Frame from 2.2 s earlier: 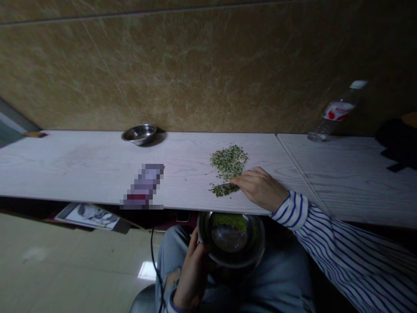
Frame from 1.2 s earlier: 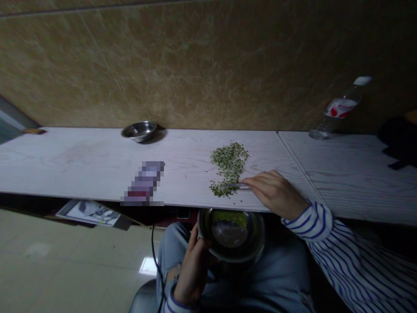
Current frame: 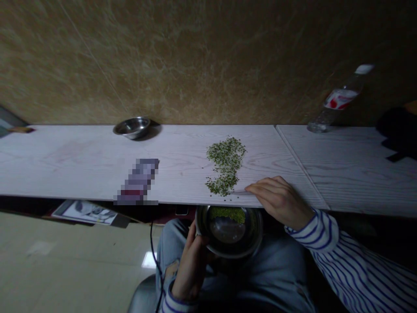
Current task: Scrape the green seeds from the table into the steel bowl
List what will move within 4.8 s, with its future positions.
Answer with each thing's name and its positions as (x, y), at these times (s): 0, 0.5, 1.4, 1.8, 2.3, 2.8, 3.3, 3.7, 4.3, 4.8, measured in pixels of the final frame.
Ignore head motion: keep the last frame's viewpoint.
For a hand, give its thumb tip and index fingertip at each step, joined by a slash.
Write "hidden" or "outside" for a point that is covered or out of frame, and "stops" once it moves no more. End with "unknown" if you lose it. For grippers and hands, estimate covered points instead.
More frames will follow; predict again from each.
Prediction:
small knife: (244, 191) (245, 193) (246, 193) (243, 195) (241, 194) (239, 196) (237, 195) stops

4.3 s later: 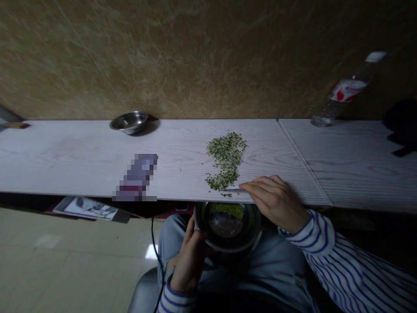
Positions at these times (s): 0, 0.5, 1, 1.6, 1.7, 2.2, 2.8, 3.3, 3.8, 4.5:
large steel bowl with seeds: (227, 224) (228, 225) (230, 226) (230, 227) (227, 227) (214, 223) (211, 219) (216, 218) stops
small knife: (235, 190) (235, 192) (235, 193) (238, 200) (244, 196) (223, 162) (198, 168) (200, 184) stops
left hand: (206, 228)/(200, 208) (208, 228)/(200, 208) (209, 230)/(201, 209) (209, 228)/(202, 208) (205, 227)/(199, 209) (191, 224)/(190, 207) (188, 222)/(189, 206) (194, 219)/(192, 202) stops
right hand: (250, 190)/(238, 188) (253, 193)/(239, 191) (255, 195)/(243, 193) (253, 205)/(243, 198) (256, 203)/(248, 195) (234, 166)/(229, 163) (206, 164)/(203, 167) (211, 175)/(205, 179) (216, 176)/(210, 180) (216, 178)/(208, 183)

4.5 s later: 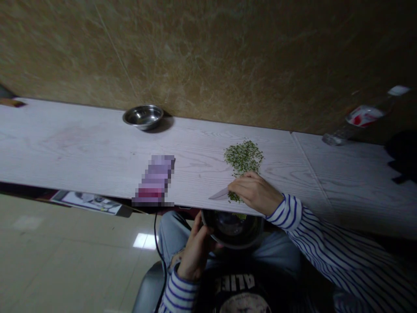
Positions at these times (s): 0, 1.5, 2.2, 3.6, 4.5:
small knife: (222, 194) (241, 208) (249, 202) (247, 202) (244, 203)
right hand: (235, 189)/(227, 192) (254, 218)/(245, 207) (260, 211)/(254, 200) (260, 212)/(251, 198) (254, 212)/(246, 200)

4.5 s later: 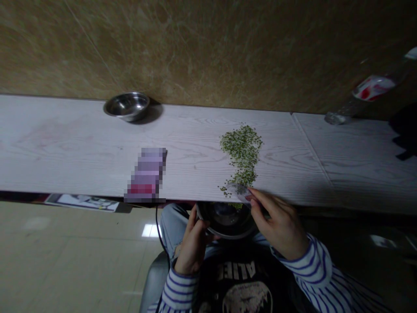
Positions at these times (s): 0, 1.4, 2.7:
small knife: (242, 193) (238, 192) (221, 184)
right hand: (254, 201)/(245, 190) (251, 199)/(244, 188) (233, 190)/(223, 182)

